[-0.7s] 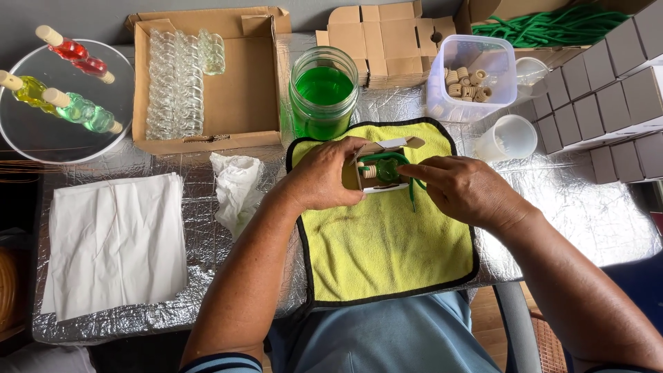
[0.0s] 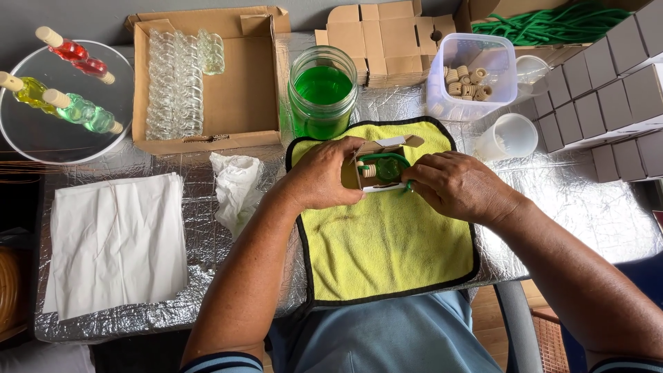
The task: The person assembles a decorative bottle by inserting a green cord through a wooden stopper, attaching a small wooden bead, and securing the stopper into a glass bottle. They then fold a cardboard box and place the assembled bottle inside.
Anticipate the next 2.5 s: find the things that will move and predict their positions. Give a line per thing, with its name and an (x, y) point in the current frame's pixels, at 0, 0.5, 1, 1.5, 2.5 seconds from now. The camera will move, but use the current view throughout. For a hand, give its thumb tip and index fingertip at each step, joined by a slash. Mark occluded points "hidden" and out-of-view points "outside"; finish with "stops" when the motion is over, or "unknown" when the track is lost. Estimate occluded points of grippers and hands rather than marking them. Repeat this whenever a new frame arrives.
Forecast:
green cord: (404, 164) (405, 164) (407, 166) (383, 167) (384, 160)
right hand: (410, 185)/(406, 177) (421, 181)/(400, 174) (420, 178)/(401, 171) (392, 176)/(382, 162) (373, 206)/(379, 183)

